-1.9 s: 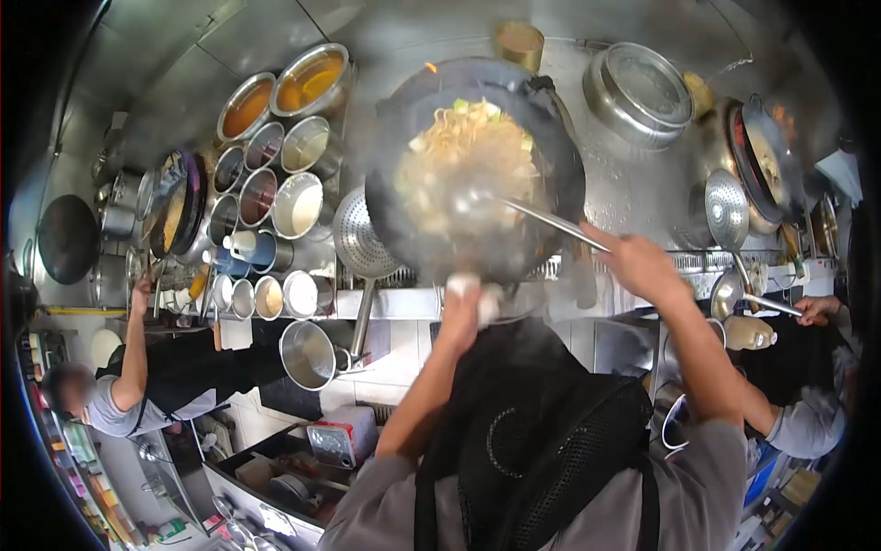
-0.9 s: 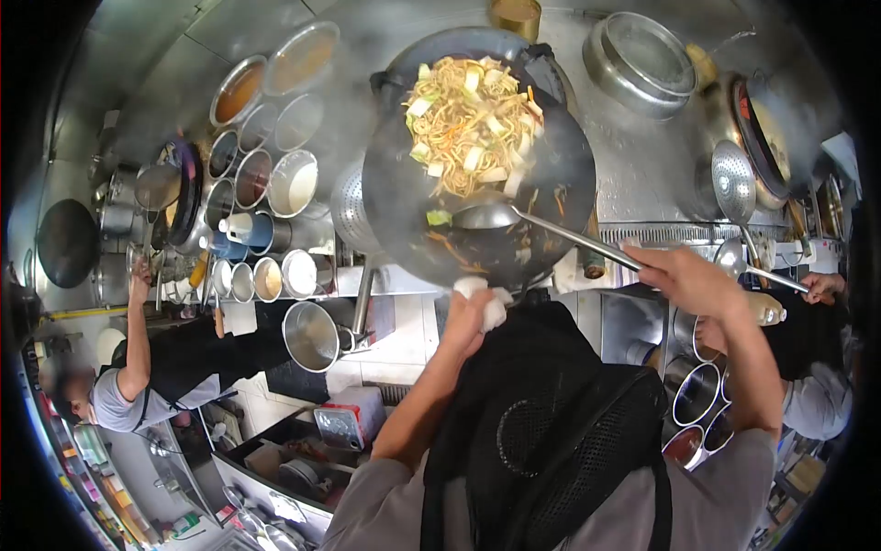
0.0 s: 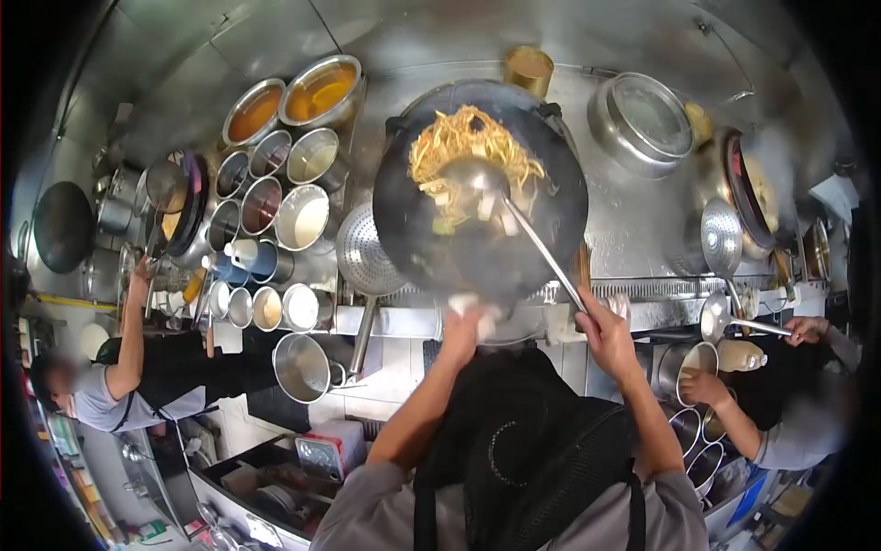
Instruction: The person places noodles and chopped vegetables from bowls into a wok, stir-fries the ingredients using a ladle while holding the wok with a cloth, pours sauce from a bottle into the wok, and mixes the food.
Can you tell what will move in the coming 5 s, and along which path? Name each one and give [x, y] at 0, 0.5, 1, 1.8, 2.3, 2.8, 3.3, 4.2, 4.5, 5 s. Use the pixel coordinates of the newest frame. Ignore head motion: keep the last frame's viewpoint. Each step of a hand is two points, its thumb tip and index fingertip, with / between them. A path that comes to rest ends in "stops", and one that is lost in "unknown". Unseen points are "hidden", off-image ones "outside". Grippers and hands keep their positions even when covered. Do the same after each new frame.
black wok: [480, 196] [478, 167] [472, 171] [477, 216] [481, 209] [484, 177] [481, 202] [483, 180] [481, 165] [477, 163]
long metal ladle with wooden handle: [531, 237] [550, 250] [509, 234] [538, 256] [555, 225] [525, 221] [549, 256] [536, 231] [545, 225] [560, 189]
small white cloth: [474, 313] [479, 253] [472, 261] [469, 327] [473, 301] [477, 265] [479, 296] [473, 291] [474, 256] [475, 251]
left hand: [480, 303]/[476, 292] [483, 245]/[479, 236] [474, 253]/[473, 245] [475, 303]/[473, 289] [477, 293]/[479, 286] [477, 256]/[478, 254] [480, 272]/[486, 271] [479, 279]/[477, 270] [481, 243]/[478, 235] [482, 244]/[478, 234]
right hand: [581, 313]/[583, 284] [587, 329]/[590, 303] [558, 280]/[548, 247] [595, 292]/[583, 261] [608, 275]/[597, 247] [572, 267]/[566, 239] [621, 296]/[609, 269] [577, 302]/[579, 272] [587, 313]/[591, 279] [570, 234]/[578, 214]

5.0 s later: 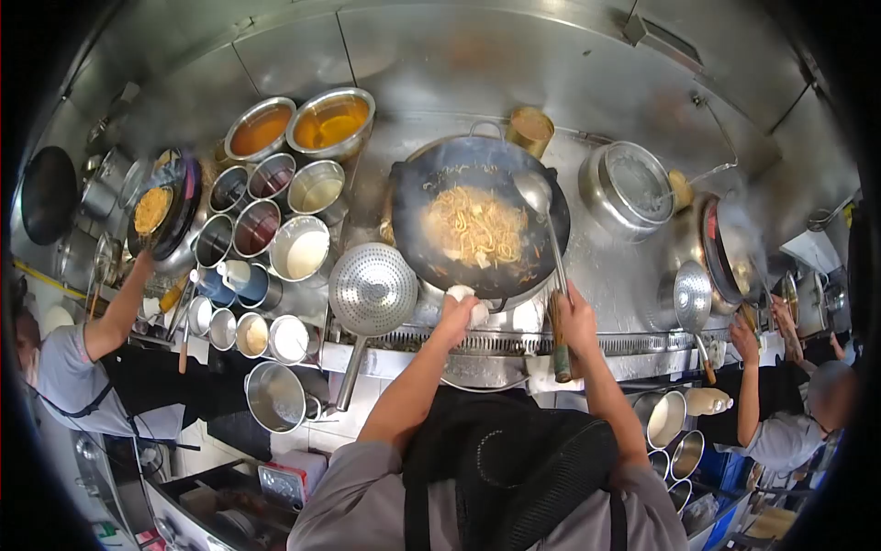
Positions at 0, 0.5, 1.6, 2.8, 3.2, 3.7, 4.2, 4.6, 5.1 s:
black wok: [479, 219] [479, 218] [475, 218] [482, 272] [485, 286] [488, 293] [484, 271] [484, 225] [479, 227]
long metal ladle with wooden handle: [555, 252] [514, 270] [514, 259] [561, 328] [556, 331] [559, 341] [535, 293] [553, 277] [505, 282]
small white cloth: [468, 303] [465, 301] [466, 302] [485, 371] [476, 399] [475, 407] [470, 385] [475, 308] [472, 310]
left hand: [475, 296]/[471, 287] [469, 292]/[467, 286] [472, 289]/[473, 286] [485, 349]/[487, 337] [482, 381]/[480, 370] [483, 388]/[484, 380] [478, 368]/[477, 359] [480, 298]/[480, 290] [473, 304]/[474, 296]
right hand: [561, 294]/[569, 276] [567, 306]/[554, 287] [527, 299]/[536, 279] [626, 368]/[615, 347] [615, 355]/[607, 333] [626, 361]/[612, 341] [575, 351]/[576, 326] [586, 364]/[589, 337] [542, 331]/[539, 303]

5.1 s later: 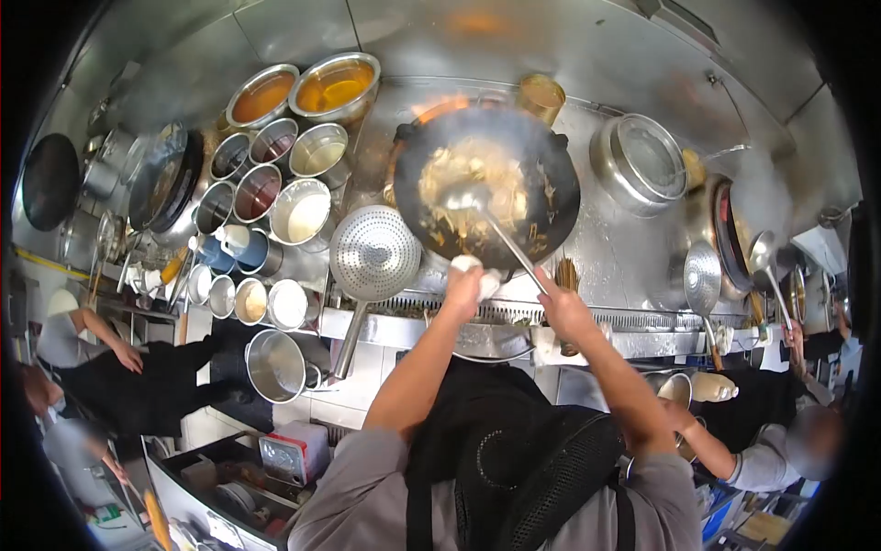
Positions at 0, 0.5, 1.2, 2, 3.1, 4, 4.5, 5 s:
black wok: [486, 190] [477, 250] [477, 243] [489, 236] [495, 245] [491, 222] [494, 190] [505, 184]
long metal ladle with wooden handle: [512, 247] [552, 281] [544, 274] [551, 246] [554, 303] [551, 260] [561, 285] [600, 279]
small white cloth: [476, 275] [463, 364] [464, 353] [477, 329] [485, 340] [468, 339] [474, 273] [476, 272]
left hand: [478, 270]/[479, 262] [470, 339]/[468, 321] [469, 326]/[464, 310] [480, 315]/[480, 306] [490, 324]/[493, 318] [477, 318]/[476, 311] [481, 258]/[483, 253] [484, 255]/[486, 257]
right hand: [549, 299]/[547, 270] [609, 323]/[602, 297] [601, 318]/[594, 290] [604, 298]/[597, 271] [637, 335]/[623, 313] [595, 331]/[598, 304] [599, 353]/[604, 332] [612, 330]/[619, 314]

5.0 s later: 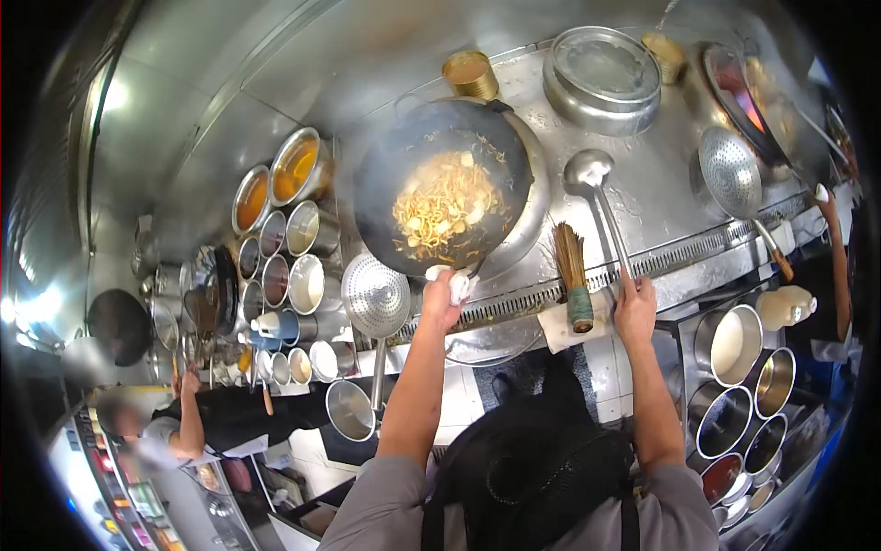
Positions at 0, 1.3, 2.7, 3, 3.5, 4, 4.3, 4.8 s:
black wok: [440, 189] [450, 199] [463, 193] [468, 197] [463, 199] [468, 196] stops
small white cloth: [450, 282] [448, 283] [442, 283] [434, 279] [439, 283] [439, 285] [436, 283] [429, 282]
left hand: [450, 264]/[457, 264] [444, 266]/[454, 268] [433, 262]/[450, 259] [425, 261]/[443, 255] [426, 263]/[446, 260] [429, 272]/[446, 265] stops
right hand: [625, 287]/[627, 266] [593, 325]/[584, 322] [597, 325]/[585, 324] stops

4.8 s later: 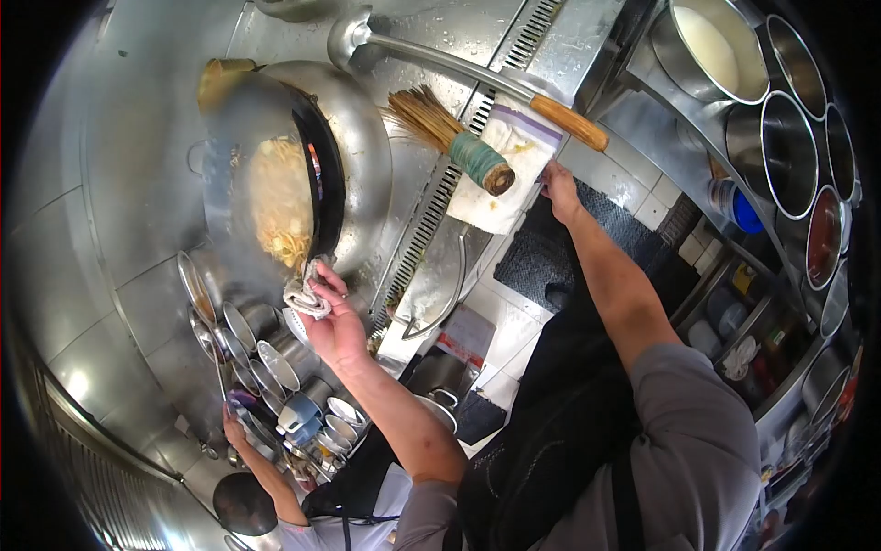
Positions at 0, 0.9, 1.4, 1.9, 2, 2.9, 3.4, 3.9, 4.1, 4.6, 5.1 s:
small white cloth: [308, 295] [307, 293] [291, 300] stops
left hand: [295, 293]/[305, 266] [294, 293]/[303, 264] [283, 299]/[292, 267] stops

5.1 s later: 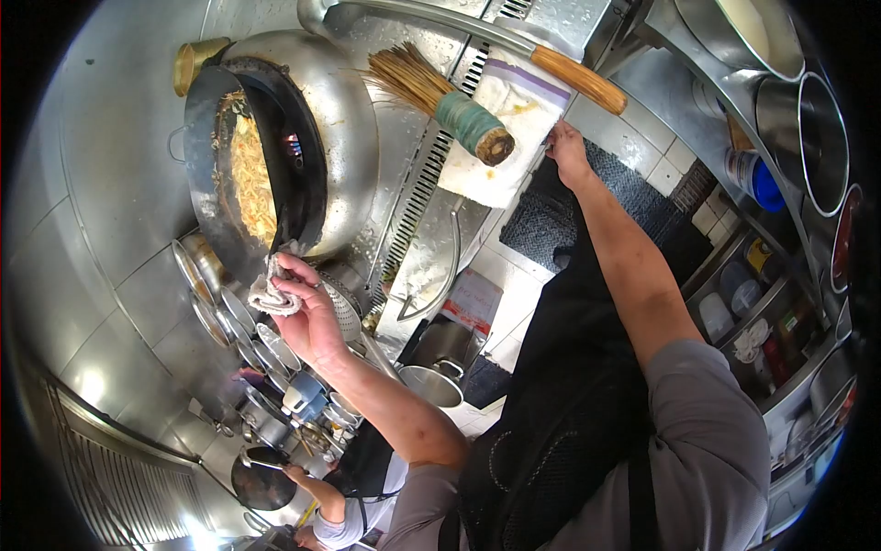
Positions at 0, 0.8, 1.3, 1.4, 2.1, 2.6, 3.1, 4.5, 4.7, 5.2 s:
black wok: [238, 169] [239, 167] [225, 185] [219, 195] [231, 200] [240, 236] [256, 266] [247, 247] [283, 248] [251, 296]
long metal ladle with wooden handle: [453, 19] [453, 19] [302, 20] [350, 21] [238, 149] [274, 268] [248, 235] [259, 257] [270, 258] [277, 312]
small white cloth: [275, 289] [280, 287] [313, 268] [313, 265] [325, 243] [335, 282] [369, 318] [352, 296] [427, 334] [339, 350]
left hand: [262, 289]/[271, 257] [268, 284]/[281, 251] [295, 255]/[303, 247] [292, 252]/[299, 240] [311, 236]/[310, 226] [317, 272]/[312, 263] [349, 309]/[338, 297] [337, 295]/[336, 279] [400, 316]/[392, 301] [325, 346]/[326, 332]
right hand: [552, 107]/[535, 117] [552, 112]/[542, 116] [526, 94]/[505, 55] [532, 73]/[499, 23] [383, 192]/[377, 127] [326, 273]/[283, 235] [308, 232]/[254, 208] [288, 252]/[263, 207] [339, 243]/[301, 204] [235, 413]/[219, 312]

